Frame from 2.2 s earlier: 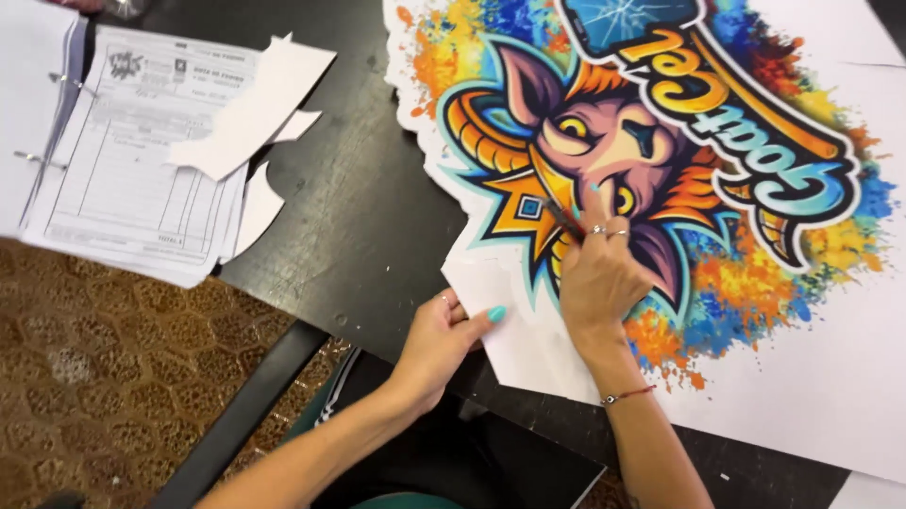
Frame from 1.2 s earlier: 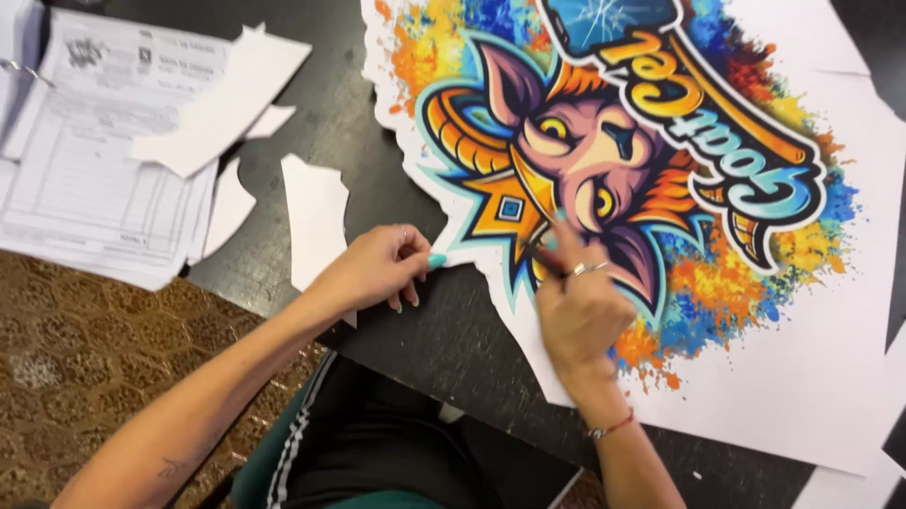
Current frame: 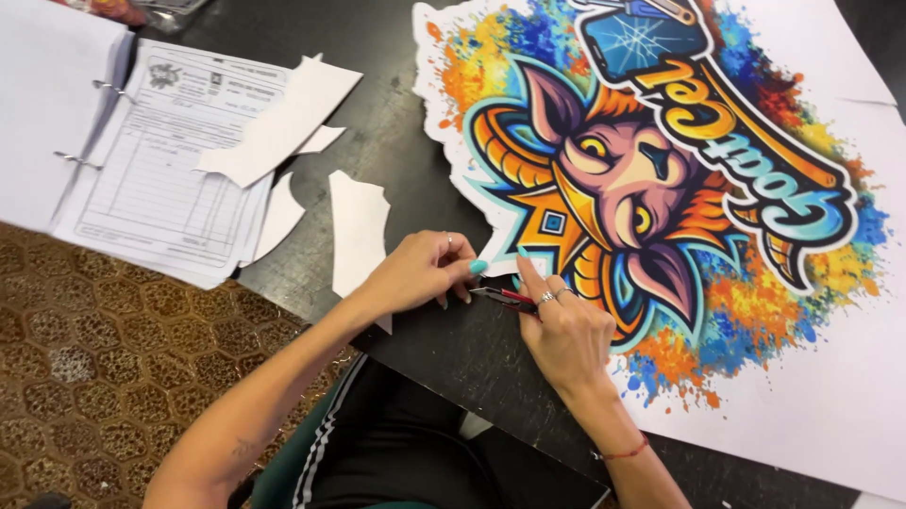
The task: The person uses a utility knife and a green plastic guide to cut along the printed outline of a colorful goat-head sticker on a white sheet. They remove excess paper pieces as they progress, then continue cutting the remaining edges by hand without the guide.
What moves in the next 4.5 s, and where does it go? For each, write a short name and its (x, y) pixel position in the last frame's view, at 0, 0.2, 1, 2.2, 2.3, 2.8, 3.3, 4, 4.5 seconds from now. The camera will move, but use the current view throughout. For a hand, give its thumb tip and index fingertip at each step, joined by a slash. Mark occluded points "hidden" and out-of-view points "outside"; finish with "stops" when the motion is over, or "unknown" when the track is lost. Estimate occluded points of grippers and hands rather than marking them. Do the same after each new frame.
colorful goat-head sticker sheet: (654, 167) (653, 166) (633, 169) (646, 248) (646, 248) (646, 248) (640, 262) (623, 189) (632, 230)
red utility knife: (510, 298) (517, 281) (480, 283) (558, 433) (553, 431) (698, 500) (737, 495) (780, 448) (618, 385)
tiny triangular white paper scrap: hidden hidden hidden (495, 294) (502, 381) stops
left hand: (480, 271)/(476, 280) (421, 204)/(437, 203) (497, 229)/(529, 216) (499, 278)/(516, 279) (521, 388)/(554, 350) (556, 332)/(575, 300) (611, 378)/(642, 318) (557, 373)/(569, 310) (533, 360)/(529, 276)
right hand: (525, 286)/(521, 256) (516, 302)/(532, 255) (487, 331)/(486, 280) (582, 457)/(570, 420) (572, 446)/(568, 422) outside/(691, 494) outside/(765, 485) (767, 466)/(817, 430) (617, 409)/(622, 361)

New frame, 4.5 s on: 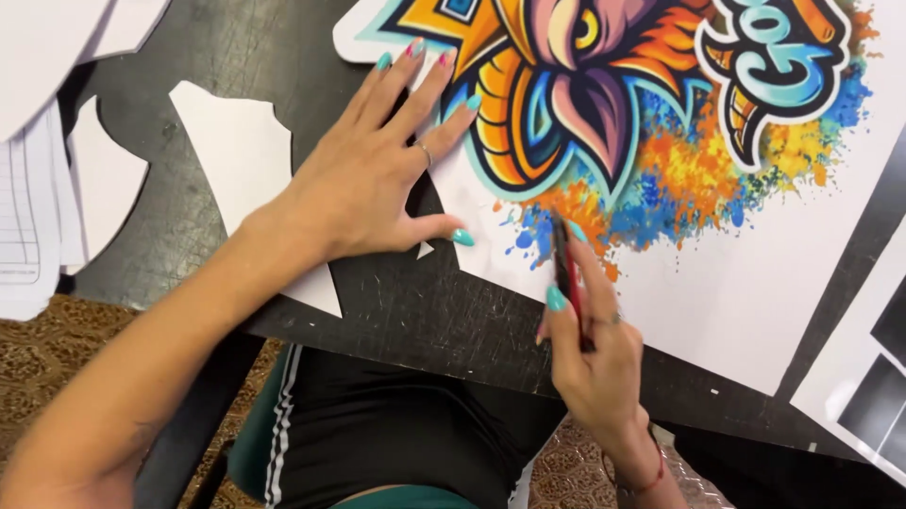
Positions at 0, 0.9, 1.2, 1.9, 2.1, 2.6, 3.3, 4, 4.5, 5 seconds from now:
colorful goat-head sticker sheet: (623, 85) (614, 56) (613, 59) (605, 76) (602, 77) (603, 77) (605, 79) (605, 98) stops
red utility knife: (566, 271) (476, 216) (464, 203) (457, 197) (459, 197) (462, 203) (478, 219) (471, 225) (473, 245) (474, 239)
left hand: (461, 231)/(474, 106) (438, 205)/(472, 97) (437, 207)/(473, 102) (434, 226)/(469, 115) (432, 225)/(469, 117) (432, 225)/(470, 117) (434, 221)/(473, 120) (436, 217)/(468, 114) stops
right hand: (557, 301)/(578, 241) (493, 241)/(472, 196) (485, 239)/(464, 193) (492, 242)/(460, 193) (497, 244)/(466, 197) (499, 255)/(470, 205) (517, 271)/(488, 223) (494, 278)/(480, 224) (489, 290)/(476, 234) (505, 296)/(481, 241)

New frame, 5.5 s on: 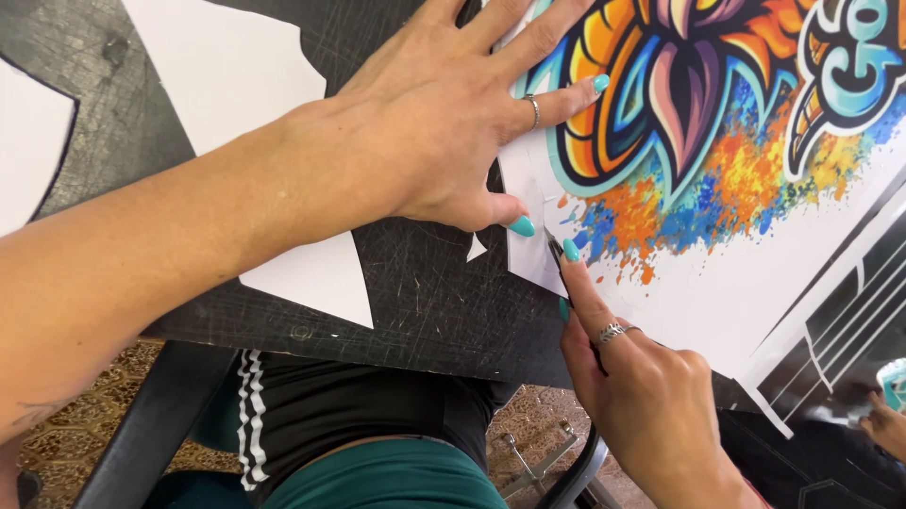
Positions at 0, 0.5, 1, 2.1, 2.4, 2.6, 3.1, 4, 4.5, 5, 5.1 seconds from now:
colorful goat-head sticker sheet: (712, 85) (716, 92) (719, 84) (728, 100) (726, 92) (729, 94) (737, 87) outside outside outside outside
red utility knife: (559, 259) (563, 255) (609, 333) (557, 295) (558, 288) (558, 288) (559, 289) (669, 236) (729, 336) (586, 297) (558, 277)
left hand: (525, 217)/(596, 89) (528, 216)/(596, 93) (532, 222)/(607, 91) (538, 216)/(611, 83) (539, 223)/(608, 83) (542, 222)/(613, 81) (540, 221)/(616, 78) (517, 249)/(526, 104) outside outside outside/(821, 30)
right hand: (578, 320)/(576, 264) (615, 333)/(585, 270) (611, 370)/(631, 313) (554, 344)/(580, 288) (555, 337)/(572, 279) (561, 343)/(573, 285) (566, 354)/(574, 301) (678, 265)/(682, 209) (722, 354)/(762, 316) (547, 290)/(608, 305) (521, 270)/(589, 278)

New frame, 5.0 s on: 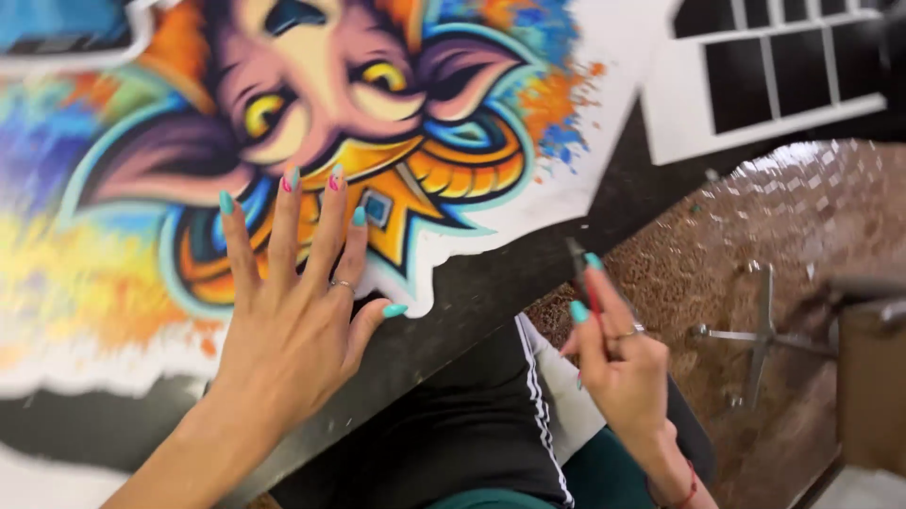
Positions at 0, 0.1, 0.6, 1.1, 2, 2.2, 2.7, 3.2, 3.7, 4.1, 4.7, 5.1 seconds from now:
colorful goat-head sticker sheet: (304, 92) (323, 79) (327, 60) (320, 60) (294, 69) (288, 70) (290, 64) (288, 61) (278, 71) (264, 21) (320, 22) (349, 40)
red utility knife: (587, 287) (572, 301) (520, 249) (518, 245) (504, 240) (503, 239) (501, 244) (499, 253) (486, 263) (525, 326) (574, 259) (558, 223)
left hand: (394, 306)/(363, 216) (418, 261)/(440, 184) (481, 243)/(525, 180) (481, 245)/(523, 179) (468, 240)/(508, 184) (465, 237)/(505, 178) (463, 236)/(507, 176) (462, 233)/(504, 176) (458, 238)/(502, 177) (472, 270)/(511, 178) (484, 269)/(501, 227) (500, 270)/(513, 236)
right hand: (580, 319)/(595, 268) (566, 325)/(576, 279) (541, 293)/(531, 251) (541, 293)/(529, 250) (527, 298)/(520, 244) (524, 297)/(517, 246) (513, 298)/(513, 250) (503, 302)/(509, 251) (482, 304)/(499, 258) (500, 342)/(491, 398) (560, 234)/(532, 225) (529, 214)/(536, 254)

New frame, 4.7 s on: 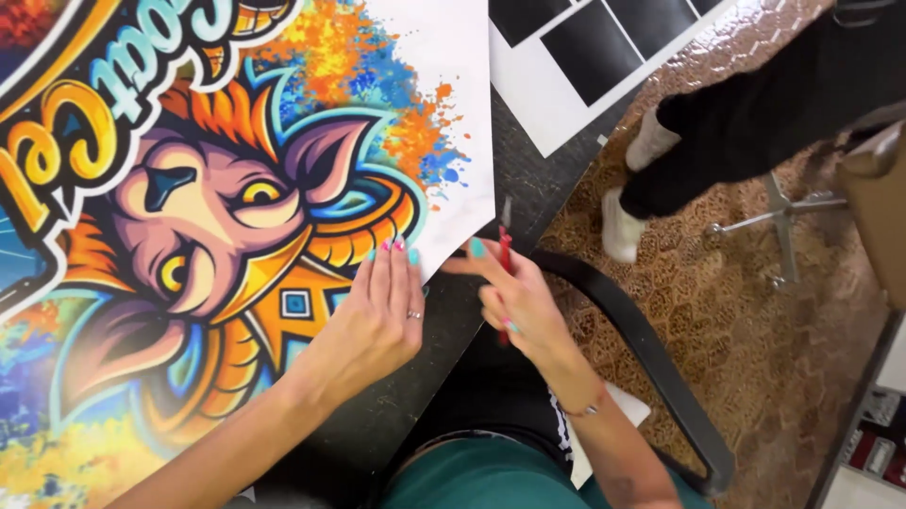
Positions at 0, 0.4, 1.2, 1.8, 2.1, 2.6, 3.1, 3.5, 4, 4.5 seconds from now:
colorful goat-head sticker sheet: (181, 187) (198, 187) (193, 186) (179, 212) (238, 264) (280, 267) (280, 267) (275, 271) (210, 249) (157, 234)
red utility knife: (504, 257) (484, 230) (479, 202) (513, 204) (465, 203) (464, 219) (458, 221) (478, 185) (535, 171) (514, 176)
left hand: (416, 307)/(415, 264) (425, 303)/(426, 268) (428, 300)/(429, 266) (399, 309)/(396, 278) (422, 268)/(361, 229) (428, 277)/(358, 232) (426, 278)/(356, 236) (442, 277)/(356, 227) (441, 298)/(418, 282) (438, 299)/(414, 301)
right hand: (473, 244)/(458, 245) (451, 236)/(479, 265) (445, 222)/(462, 227) (532, 204)/(501, 215) (523, 190)/(470, 186) (473, 210)/(427, 236) (487, 196)/(424, 239) (516, 147)/(487, 182) (501, 190)/(484, 171) (481, 187)/(494, 183)

